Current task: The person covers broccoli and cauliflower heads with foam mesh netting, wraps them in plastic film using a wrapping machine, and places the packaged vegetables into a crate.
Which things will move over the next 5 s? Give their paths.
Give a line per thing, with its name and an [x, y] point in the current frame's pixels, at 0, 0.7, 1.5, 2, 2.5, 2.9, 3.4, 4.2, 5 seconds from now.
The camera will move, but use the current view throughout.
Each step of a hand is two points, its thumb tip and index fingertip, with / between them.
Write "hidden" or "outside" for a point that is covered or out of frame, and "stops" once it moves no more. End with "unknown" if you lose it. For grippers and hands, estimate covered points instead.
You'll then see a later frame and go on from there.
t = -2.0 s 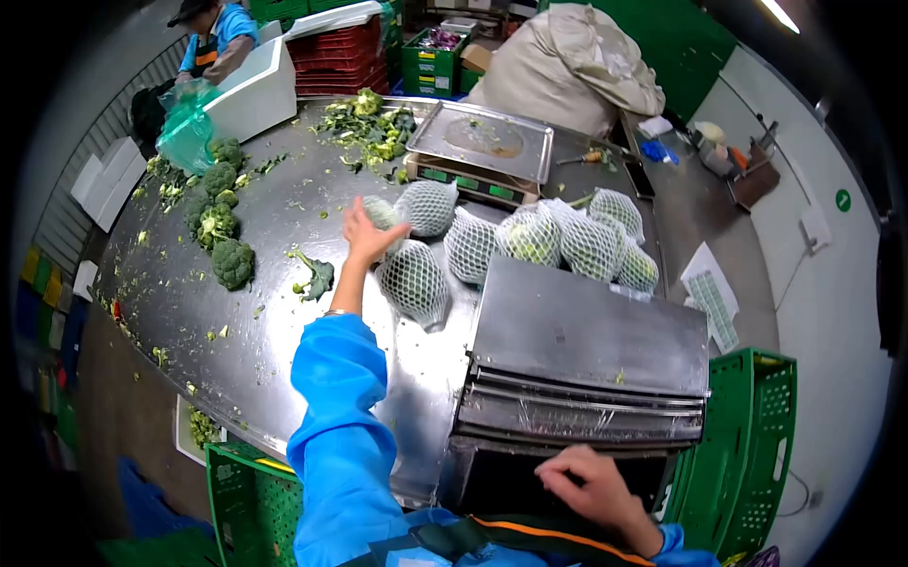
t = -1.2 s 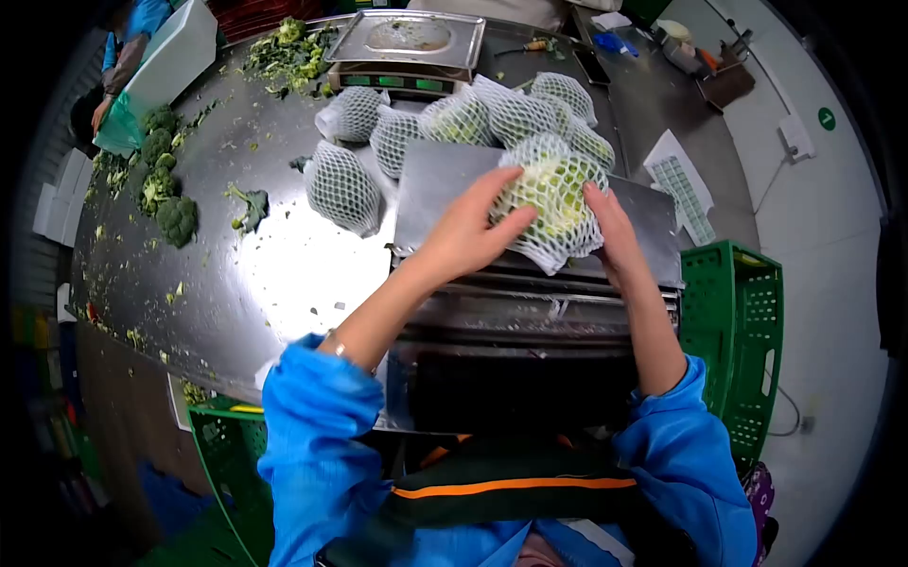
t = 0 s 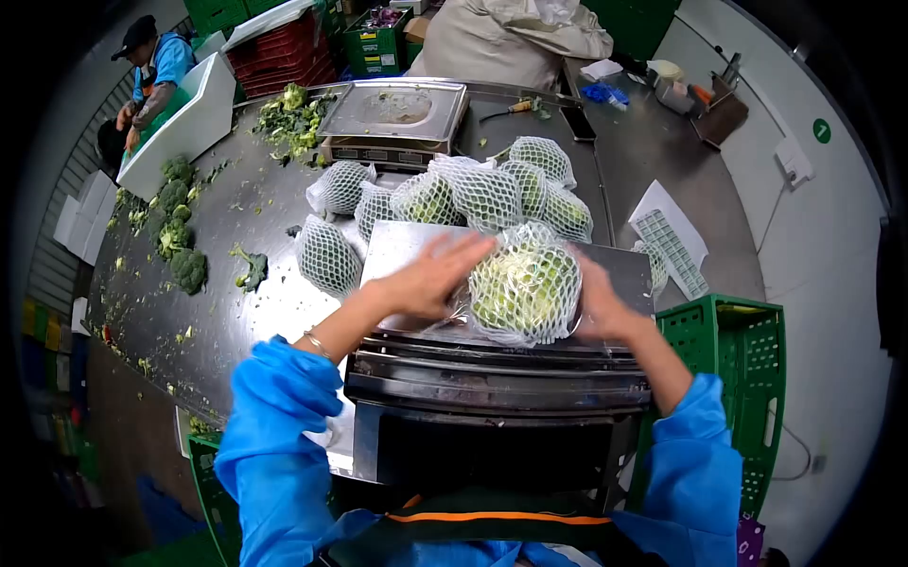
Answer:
cauliflower head in white foam net: [524, 285] [515, 476] [528, 536] [694, 420] [714, 437] [663, 538] [731, 508] [735, 347] [735, 369]
cauliflower head in white foam net: [653, 269] [653, 269] [653, 269] [653, 269] [653, 269] [653, 269] [653, 269] [668, 264] [514, 294]
left hand: [453, 309]/[495, 242] [440, 495]/[450, 497] [493, 518]/[505, 518] [708, 485]/[700, 485] [800, 470]/[796, 478] [705, 498]/[693, 503] [743, 441]/[749, 427] [679, 266]/[696, 244] [408, 383]/[421, 365]
right hand: [568, 315]/[567, 249] [557, 509]/[553, 494] [522, 521]/[513, 517] [739, 505]/[713, 477] [748, 479]/[737, 454] [718, 541]/[690, 486] [772, 506]/[766, 460] [752, 355]/[759, 369] [630, 387]/[623, 372]

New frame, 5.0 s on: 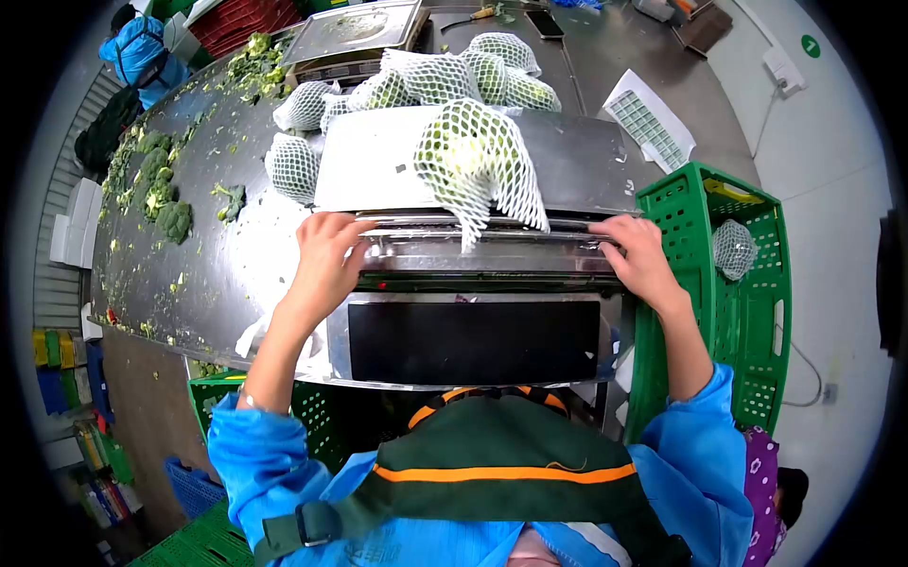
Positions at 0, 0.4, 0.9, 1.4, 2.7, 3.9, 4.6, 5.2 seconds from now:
cauliflower head in white foam net: [471, 159] [471, 159] [471, 159] [471, 159] [471, 159] [466, 351] [457, 426] [767, 334]
left hand: [358, 246]/[369, 224] [389, 239]/[388, 235] [383, 234]/[385, 231] [381, 240]/[381, 239] [227, 152]/[233, 130] [388, 345]/[402, 351] [437, 410]/[440, 393] [654, 268]/[674, 215]
right hand: [609, 248]/[598, 231] [580, 235]/[578, 231] [582, 239]/[577, 240] [577, 250]/[573, 240] [694, 166]/[679, 146] [555, 383]/[545, 373] [481, 392]/[480, 388] [792, 364]/[777, 320]

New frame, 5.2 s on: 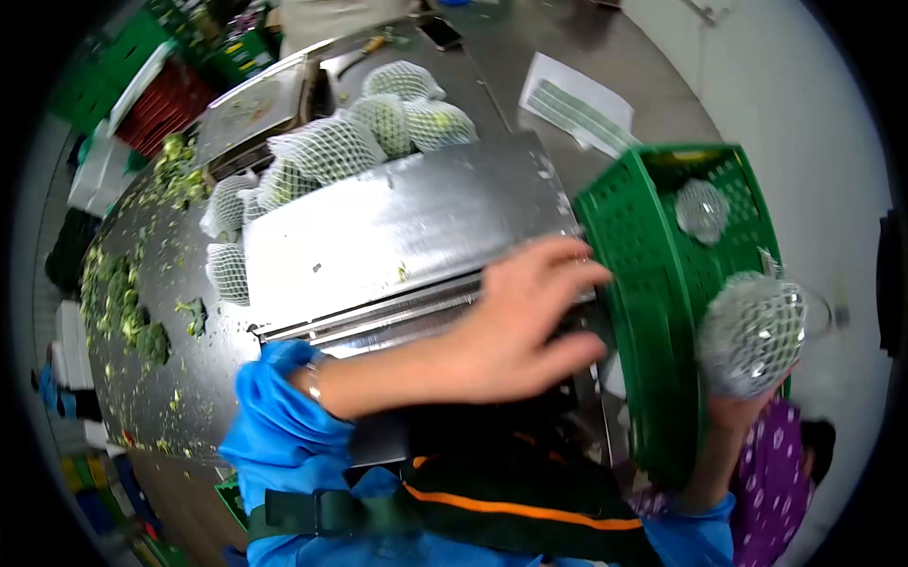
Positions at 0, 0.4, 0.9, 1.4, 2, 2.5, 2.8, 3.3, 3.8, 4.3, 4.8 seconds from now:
cauliflower head in white foam net: [752, 333] [674, 202] stops
cauliflower head in white foam net: [335, 149] [335, 149] [335, 149] [335, 149] [337, 134] [292, 134] [366, 251] [334, 257] [338, 236] [392, 401] [435, 416]
left hand: [584, 341]/[599, 270] [334, 181]/[369, 120] [263, 125]/[257, 97] [348, 158]/[339, 108] [345, 142]/[351, 109] [244, 140]/[264, 139] [319, 274]/[297, 246] [269, 387]/[269, 409] [284, 264]/[285, 204] [348, 455]/[329, 347] [365, 440]/[377, 437]
right hand: [787, 352]/[762, 306] [695, 204]/[672, 212] [739, 250]/[733, 235] [571, 362]/[568, 347] [405, 360]/[395, 343] [395, 238]/[425, 163] [410, 216]/[446, 186] [538, 338]/[548, 346] [437, 182]/[393, 150] [483, 408]/[456, 323] [513, 431]/[498, 428]

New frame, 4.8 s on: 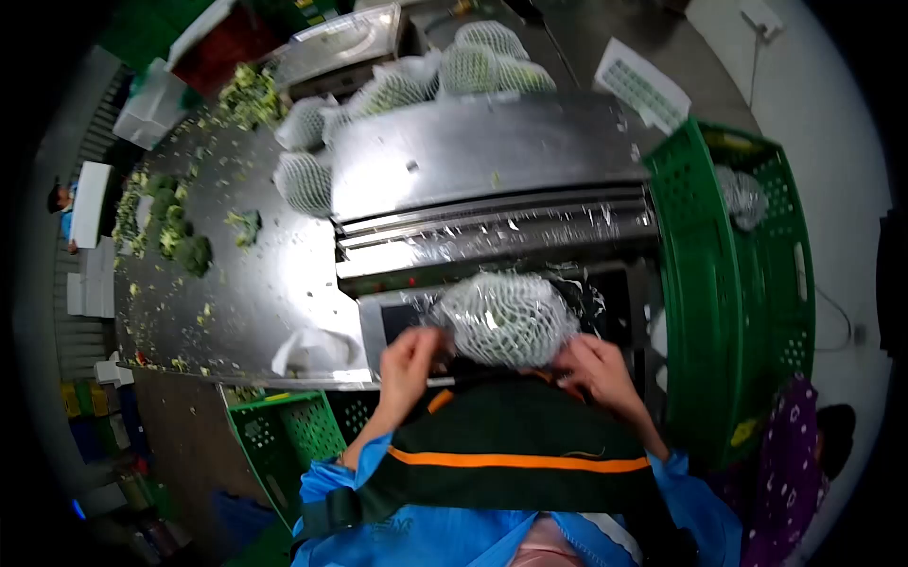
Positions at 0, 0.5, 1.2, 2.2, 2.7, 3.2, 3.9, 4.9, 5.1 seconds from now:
cauliflower head in white foam net: [505, 320] [502, 409] [798, 277] [710, 174] hidden hidden hidden hidden hidden
cauliflower head in white foam net: [525, 77] [525, 77] [525, 77] [553, 32] [479, 125] [479, 125] [507, 164] [489, 395] [499, 392]
left hand: [431, 336]/[442, 337] [450, 395]/[455, 398] [648, 170]/[647, 129] [540, 59]/[540, 33] [399, 234]/[381, 217] [281, 261]/[293, 290] [462, 225]/[459, 139] [419, 393]/[427, 405] [482, 394]/[486, 385]
right hand: [578, 345]/[562, 344] [549, 380]/[544, 382] [833, 304]/[809, 259] [700, 188]/[697, 162] [619, 197]/[636, 189] [701, 237]/[707, 245] [554, 197]/[536, 153] [569, 373]/[560, 383] [533, 371]/[526, 375]

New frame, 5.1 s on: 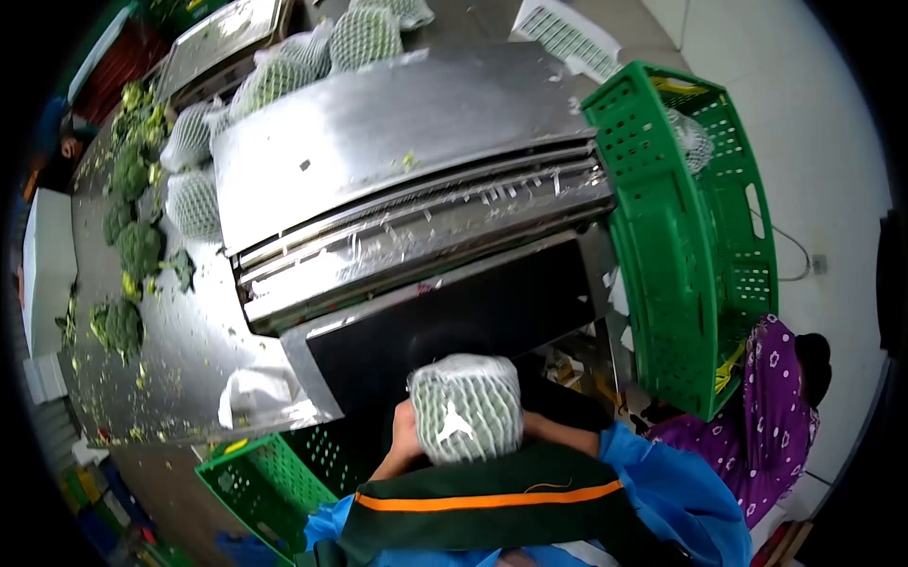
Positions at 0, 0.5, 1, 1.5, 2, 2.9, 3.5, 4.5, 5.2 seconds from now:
cauliflower head in white foam net: [465, 408] [751, 289] [706, 189] stops
cauliflower head in white foam net: [365, 38] [365, 38] [373, 38] outside [347, 116] [345, 111] [475, 358] [485, 404] [731, 226]
left hand: [447, 411]/[447, 398] [677, 208]/[698, 144] [407, 48]/[383, 3] outside [273, 243]/[238, 225] [284, 186]/[282, 98] [413, 439]/[412, 322] [463, 400]/[470, 394] [376, 43]/[371, 6]
right hand: [495, 370]/[487, 373] [775, 292]/[754, 261] [703, 196]/[693, 209] [761, 219]/[755, 211] [555, 182]/[570, 175] [433, 101]/[400, 49] [545, 383]/[512, 308] [472, 398]/[460, 396] [756, 242]/[727, 230]

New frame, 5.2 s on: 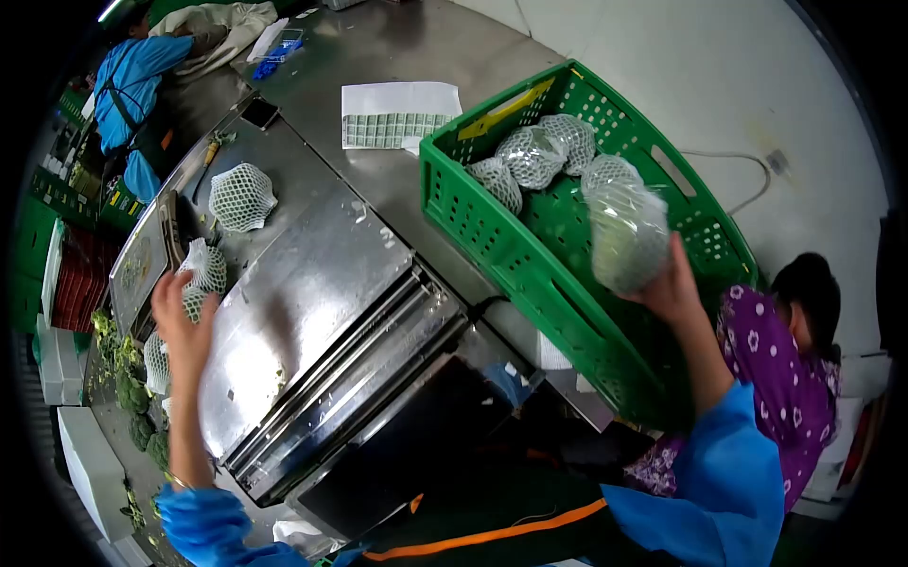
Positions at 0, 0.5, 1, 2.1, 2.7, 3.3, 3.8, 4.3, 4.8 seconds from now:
cauliflower head in white foam net: [629, 237] [564, 193] [569, 201] stops
cauliflower head in white foam net: [196, 295] [191, 322] [157, 307] [239, 370] [239, 370] [229, 351] [388, 509] [378, 490] [427, 522]
left hand: [208, 305]/[186, 279] [204, 317]/[180, 288] [171, 348]/[151, 327] unknown
right hand: [667, 237]/[631, 238] [588, 218]/[595, 218] [524, 253]/[523, 235] [305, 429]/[315, 422] outside [260, 366]/[229, 311] [409, 517]/[408, 479] [475, 451]/[473, 471] [424, 513]/[425, 506]

